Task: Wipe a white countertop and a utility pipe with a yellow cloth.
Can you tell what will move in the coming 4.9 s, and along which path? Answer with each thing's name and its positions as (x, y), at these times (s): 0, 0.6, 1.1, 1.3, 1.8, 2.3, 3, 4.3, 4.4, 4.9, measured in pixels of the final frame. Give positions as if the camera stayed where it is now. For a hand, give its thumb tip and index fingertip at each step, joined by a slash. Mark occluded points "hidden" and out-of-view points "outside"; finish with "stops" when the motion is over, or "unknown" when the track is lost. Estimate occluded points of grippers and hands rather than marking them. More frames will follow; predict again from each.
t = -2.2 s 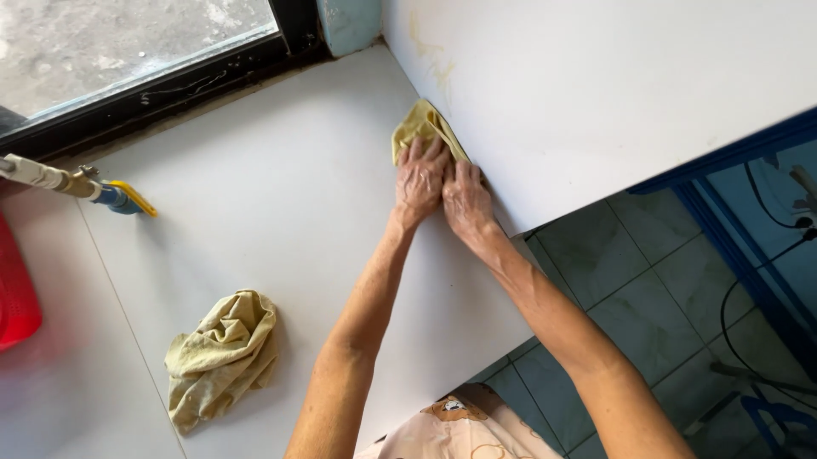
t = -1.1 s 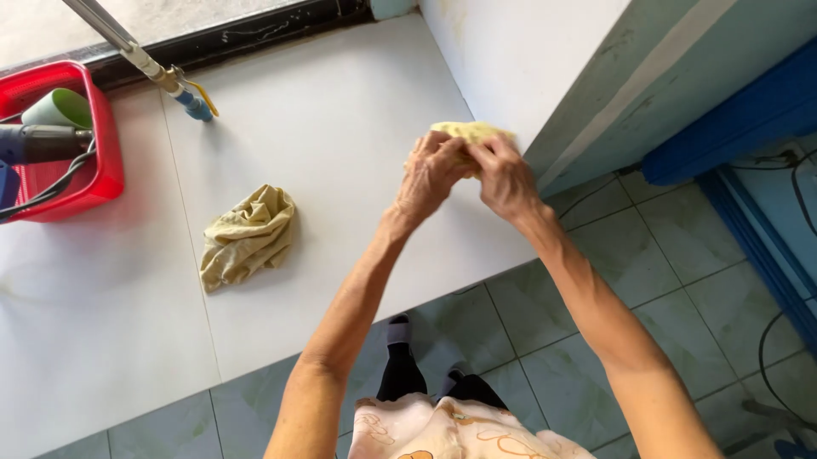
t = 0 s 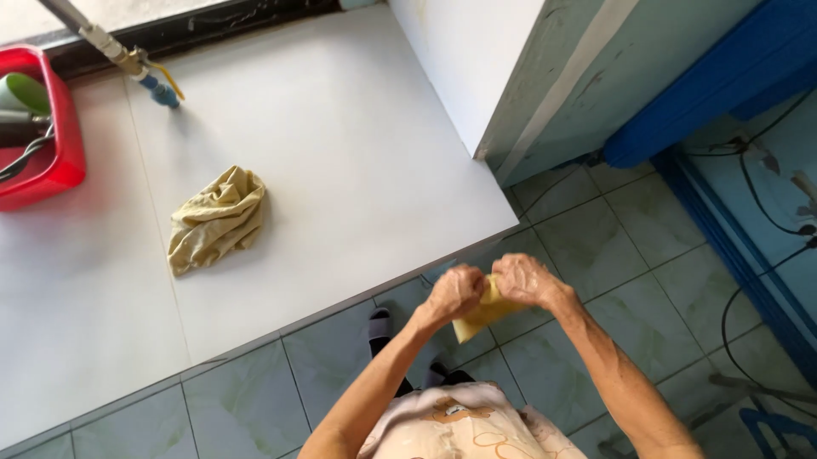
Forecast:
yellow cloth: (485, 307) (475, 165) (474, 298) (443, 268) (360, 195) (353, 189) (282, 90) (272, 94) (277, 117) outside
crumpled beige rag: (217, 219) (217, 219) (217, 219) (217, 219) (217, 219) (298, 137) (384, 132) stops
left hand: (484, 279)/(477, 283) (469, 177)/(471, 159) (463, 300)/(462, 295) (424, 265)/(428, 250) (306, 201)/(291, 160) (312, 127)/(308, 100) (280, 92)/(283, 77) (271, 120)/(273, 99) (279, 135)/(279, 119) (323, 19)/(329, 10)
right hand: (501, 273)/(498, 274) (491, 170)/(483, 159) (482, 280)/(477, 275) (449, 273)/(443, 262) (357, 219)/(359, 184) (337, 208)/(343, 192) (286, 85)/(291, 76) (299, 97)/(288, 97) (305, 122)/(294, 119) (331, 10)/outside

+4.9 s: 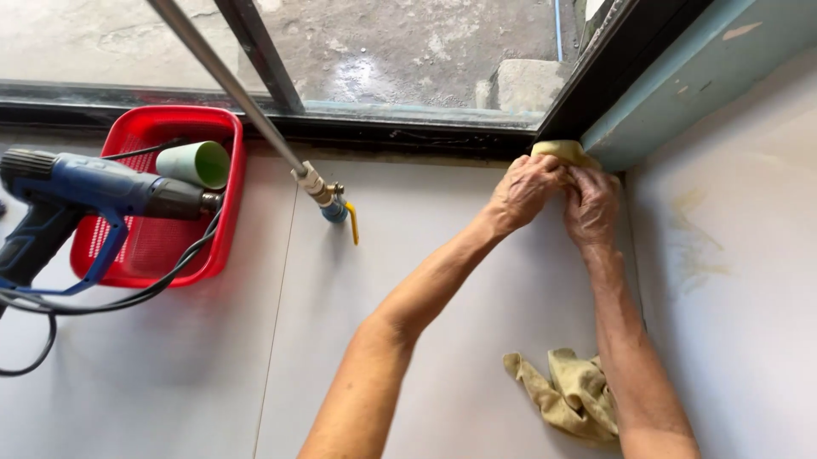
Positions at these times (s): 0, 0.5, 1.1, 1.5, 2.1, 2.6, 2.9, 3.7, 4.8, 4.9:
yellow cloth: (566, 158) (472, 147) (350, 158) (507, 153) (443, 154) (318, 147) (327, 162) (434, 154) (460, 171) (461, 181)
left hand: (547, 184)/(559, 176) (458, 170)/(461, 161) (376, 178)/(360, 158) (512, 179)/(515, 170) (437, 185)/(438, 163) (354, 156)/(308, 153) (359, 180)/(338, 163) (423, 185)/(435, 166) (441, 197)/(456, 174) (434, 211)/(453, 189)
right hand: (565, 183)/(569, 167) (478, 162)/(475, 153) (373, 171)/(366, 155) (526, 176)/(519, 158) (448, 163)/(441, 157) (335, 161)/(324, 147) (348, 177)/(337, 163) (448, 179)/(440, 156) (469, 199)/(467, 172) (483, 220)/(466, 189)

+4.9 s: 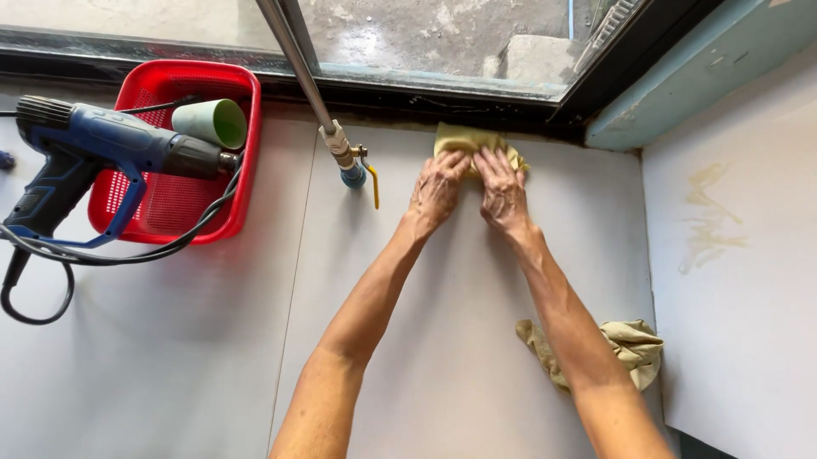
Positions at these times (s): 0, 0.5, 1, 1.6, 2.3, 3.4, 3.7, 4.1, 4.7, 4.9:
yellow cloth: (474, 147) (468, 176) (454, 260) (381, 211) (403, 320) (427, 216) (509, 146) (419, 130) (275, 104) (282, 122)
left hand: (447, 177)/(467, 154) (454, 202)/(476, 190) (443, 287)/(453, 272) (353, 235)/(365, 211) (388, 291)/(402, 272) (402, 243)/(418, 209) (415, 219)/(418, 186) (347, 236)/(369, 234) (280, 125)/(274, 90) (278, 149)/(286, 127)
right hand: (494, 187)/(478, 156) (507, 194)/(487, 184) (478, 284)/(467, 269) (395, 238)/(385, 214) (388, 314)/(399, 254) (432, 227)/(429, 220) (502, 171)/(514, 150) (415, 137)/(408, 130) (283, 128)/(263, 107) (297, 141)/(275, 122)

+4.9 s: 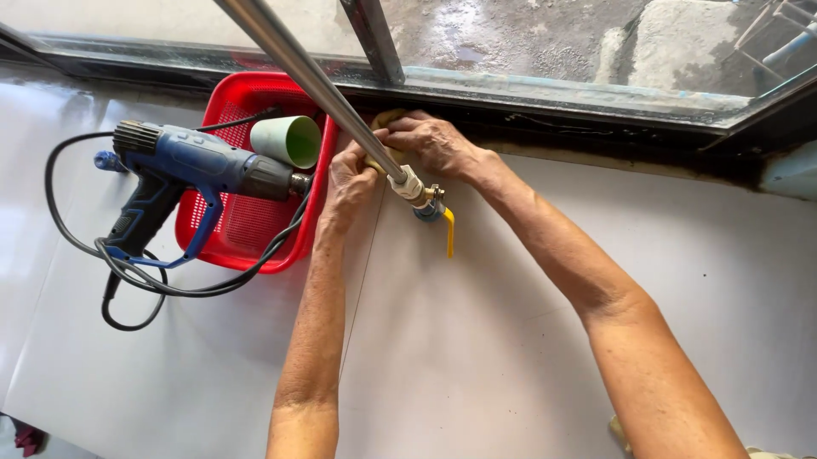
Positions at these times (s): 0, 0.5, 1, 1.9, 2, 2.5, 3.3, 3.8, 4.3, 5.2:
yellow cloth: (386, 135) (506, 213) (455, 150) (440, 148) (458, 144) (461, 141) (479, 150) (382, 127) (512, 162) (452, 166)
left hand: (380, 163)/(389, 141) (389, 179)/(404, 159) (386, 206)/(398, 188) (430, 150)/(426, 134) (427, 171)/(430, 148) (430, 153)/(443, 138) (440, 164)/(446, 155) (370, 156)/(371, 137) (410, 174)/(412, 148) (382, 181)/(402, 161)
right hand: (399, 155)/(379, 136) (531, 214)/(502, 214) (459, 173)/(432, 170) (439, 146)/(431, 142) (443, 167)/(439, 160) (450, 154)/(447, 150) (445, 171)/(453, 167) (392, 152)/(386, 149) (533, 163)/(512, 165) (475, 183)/(448, 181)

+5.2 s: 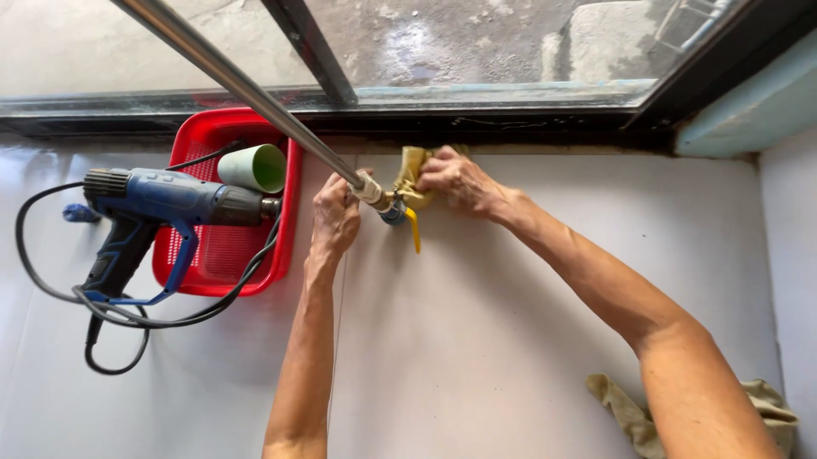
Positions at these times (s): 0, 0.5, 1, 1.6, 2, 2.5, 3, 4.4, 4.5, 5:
yellow cloth: (419, 176) (569, 156) (489, 220) (494, 284) (704, 195) (576, 204) (550, 189) (537, 321) (513, 349) (512, 392)
left hand: (354, 197)/(371, 176) (451, 275)/(465, 272) (466, 273)/(488, 259) (496, 236)/(520, 226) (550, 229)/(576, 220) (543, 193)/(569, 180) (508, 198)/(544, 167) (511, 313)/(522, 310) (493, 349)/(504, 344) (450, 346)/(439, 318)
right hand: (442, 189)/(417, 190) (555, 173)/(555, 158) (518, 218)/(498, 209) (501, 282)/(483, 277) (693, 217)/(699, 200) (593, 231)/(613, 223) (551, 195)/(553, 179) (543, 339)/(527, 325) (520, 364)/(509, 351) (631, 408)/(623, 388)

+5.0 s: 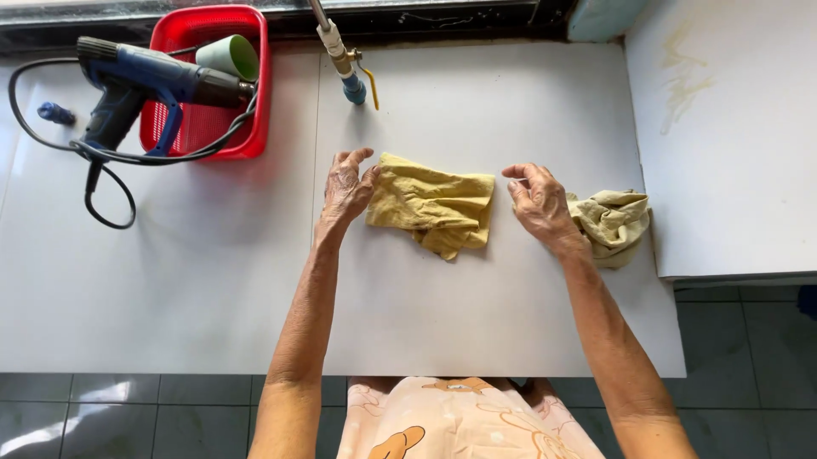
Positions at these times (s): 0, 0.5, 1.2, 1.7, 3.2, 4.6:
yellow cloth: (431, 204) (429, 193) (461, 388) outside (540, 437) (566, 86)
left hand: (378, 168)/(368, 150) (378, 183)/(370, 186) (458, 355)/(461, 350) outside (532, 401)/(559, 389) (542, 71)/(539, 49)
right hand: (512, 182)/(506, 174) (460, 218)/(462, 213) (493, 354)/(499, 312) outside (601, 404)/(575, 390) (596, 87)/(599, 54)

